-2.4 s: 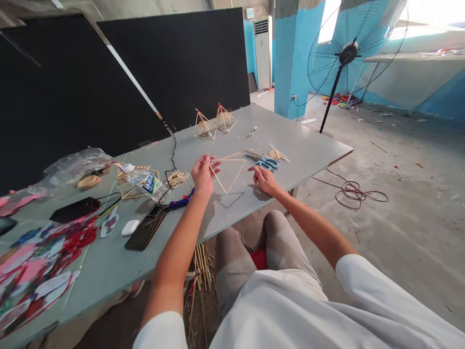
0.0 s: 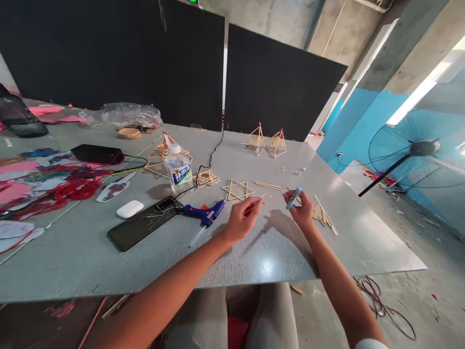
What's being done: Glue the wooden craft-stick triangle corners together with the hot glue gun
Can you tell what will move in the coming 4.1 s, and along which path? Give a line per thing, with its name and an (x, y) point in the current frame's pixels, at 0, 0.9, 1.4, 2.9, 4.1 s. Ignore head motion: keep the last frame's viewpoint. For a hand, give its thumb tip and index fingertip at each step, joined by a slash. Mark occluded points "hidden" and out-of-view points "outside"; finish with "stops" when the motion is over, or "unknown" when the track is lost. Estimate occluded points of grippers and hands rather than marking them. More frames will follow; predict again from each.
wooden craft-stick triangle: (254, 201) (263, 207) (263, 208) (249, 192) (249, 194)
left hand: (262, 202)/(263, 207) (263, 212)/(269, 213) stops
right hand: (283, 194)/(286, 195) (285, 199)/(291, 201) (286, 199)/(289, 201) (285, 200)/(289, 192) (283, 204)/(282, 203)

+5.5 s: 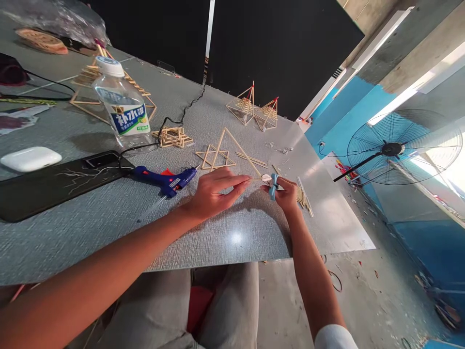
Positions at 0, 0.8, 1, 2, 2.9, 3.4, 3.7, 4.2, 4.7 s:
wooden craft-stick triangle: (230, 162) (239, 171) (243, 182) (249, 204) (246, 177) (245, 180) (242, 175) (238, 169) (236, 167)
light blue-handled scissors: (272, 185) (276, 183) (276, 183) (276, 181) (277, 181) (277, 181) (277, 181) (281, 180) (289, 178)
right hand: (261, 186)/(272, 190) (271, 183)/(278, 189) (274, 182)/(277, 188) (269, 180)/(276, 184) (279, 187)/(281, 186) (281, 187)/(283, 188) (281, 187)/(284, 189) (286, 184)/(283, 186) (290, 178)/(291, 183)

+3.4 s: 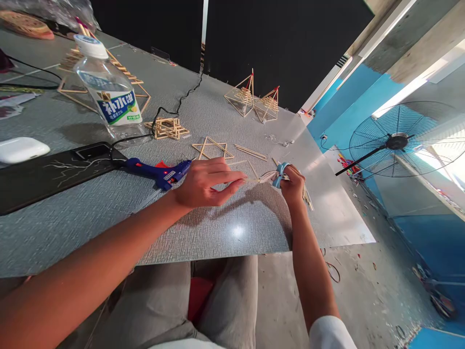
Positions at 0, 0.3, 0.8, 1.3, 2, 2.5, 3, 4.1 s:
wooden craft-stick triangle: (241, 173) (239, 167) (234, 161) (233, 159) (234, 156) (204, 161) (204, 162) (233, 211)
light blue-handled scissors: (277, 174) (276, 174) (281, 173) (289, 171) (275, 169) (271, 167) stops
left hand: (242, 180)/(247, 181) (241, 180)/(246, 179) (239, 179)/(245, 178) (237, 173)/(245, 172) (242, 179)/(250, 178) (235, 146)/(231, 161) (236, 150)/(234, 165) (233, 184)/(234, 180)
right hand: (281, 180)/(283, 181) (281, 180)/(284, 182) (286, 178)/(283, 179) (290, 171)/(291, 176) (275, 176)/(279, 173) (274, 176)/(277, 172) (274, 176)/(278, 171) (269, 175)/(276, 171)

